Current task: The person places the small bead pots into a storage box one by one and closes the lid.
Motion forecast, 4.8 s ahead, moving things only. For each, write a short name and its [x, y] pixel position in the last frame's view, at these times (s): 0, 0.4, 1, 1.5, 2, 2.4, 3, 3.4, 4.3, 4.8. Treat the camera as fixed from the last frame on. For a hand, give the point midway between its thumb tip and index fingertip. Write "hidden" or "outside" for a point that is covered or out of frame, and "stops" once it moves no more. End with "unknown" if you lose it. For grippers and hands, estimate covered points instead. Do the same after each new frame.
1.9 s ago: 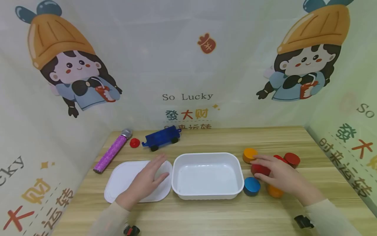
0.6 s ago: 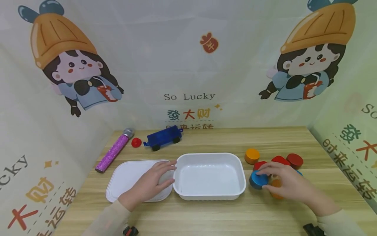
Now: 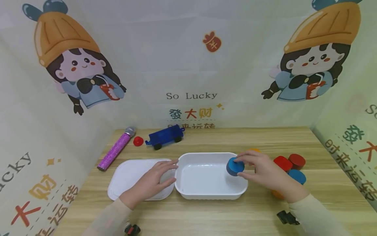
round blue bead pot: [235, 167] [214, 167] [196, 169] [189, 168] stops
round orange bead pot: [279, 193] [279, 193] [279, 193] [279, 193] [279, 193] [279, 193] [279, 193] [279, 193] [281, 189] [273, 186]
right hand: [229, 165] [209, 165] [191, 166] [184, 166] [186, 166] [201, 168] [236, 168] [255, 174] [269, 187] [262, 183]

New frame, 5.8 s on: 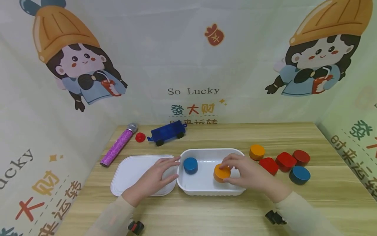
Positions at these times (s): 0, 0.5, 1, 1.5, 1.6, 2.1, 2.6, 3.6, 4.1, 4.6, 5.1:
round orange bead pot: [222, 173] [198, 179] [190, 181] stops
square red bead pot: [269, 167] [269, 167] [269, 167] [269, 167] [269, 167] [269, 167] [269, 167] [267, 167] [264, 163] [247, 153] [220, 160]
right hand: [215, 172] [192, 176] [186, 178] [191, 176] [195, 175] [222, 162] [247, 159] [260, 164] [256, 161] [241, 154] [214, 160]

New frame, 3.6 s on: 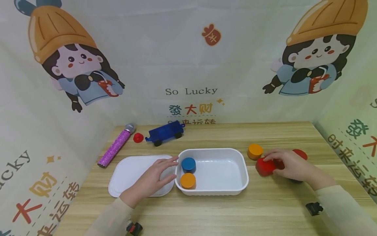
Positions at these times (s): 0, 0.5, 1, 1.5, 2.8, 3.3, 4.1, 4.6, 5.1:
square red bead pot: [265, 167] [262, 163] [245, 153] [218, 160] [204, 165] stops
right hand: [258, 163] [254, 161] [239, 153] [213, 160] [210, 160] [228, 150] [243, 149] [243, 150] [241, 152]

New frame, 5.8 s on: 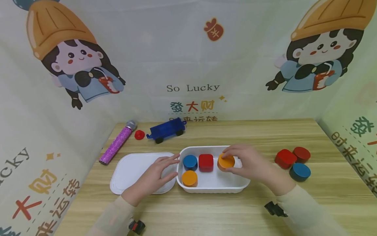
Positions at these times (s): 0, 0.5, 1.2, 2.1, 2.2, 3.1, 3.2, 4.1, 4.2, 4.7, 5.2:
round orange bead pot: [226, 163] [211, 174] [207, 179] stops
square red bead pot: [285, 159] [285, 159] [285, 159] [285, 159] [285, 159] [285, 159] [285, 159] [286, 158] [286, 158] [280, 156] [261, 149]
right hand: [216, 162] [204, 172] [200, 176] [220, 166] [224, 164] [267, 155] [269, 154] [273, 156] [273, 156] [267, 155] [251, 150]

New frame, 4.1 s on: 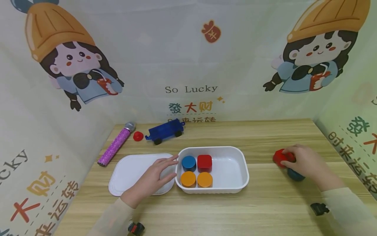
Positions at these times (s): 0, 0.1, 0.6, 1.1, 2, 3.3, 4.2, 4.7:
square red bead pot: [284, 158] [284, 158] [278, 156] [259, 150] [225, 160] [221, 163] stops
right hand: [271, 156] [271, 156] [266, 155] [250, 150] [219, 160] [226, 159] [280, 170] [284, 171]

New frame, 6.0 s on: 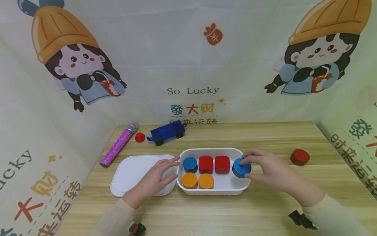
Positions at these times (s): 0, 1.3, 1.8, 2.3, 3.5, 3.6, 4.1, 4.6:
round blue bead pot: [242, 168] [223, 181] stops
round red bead pot: [300, 157] [300, 157] [300, 157] [300, 157] [300, 157] [300, 157] [294, 159] [266, 158]
right hand: [235, 168] [218, 179] [223, 174] [254, 157] [286, 155] [285, 154] [280, 157] [256, 157]

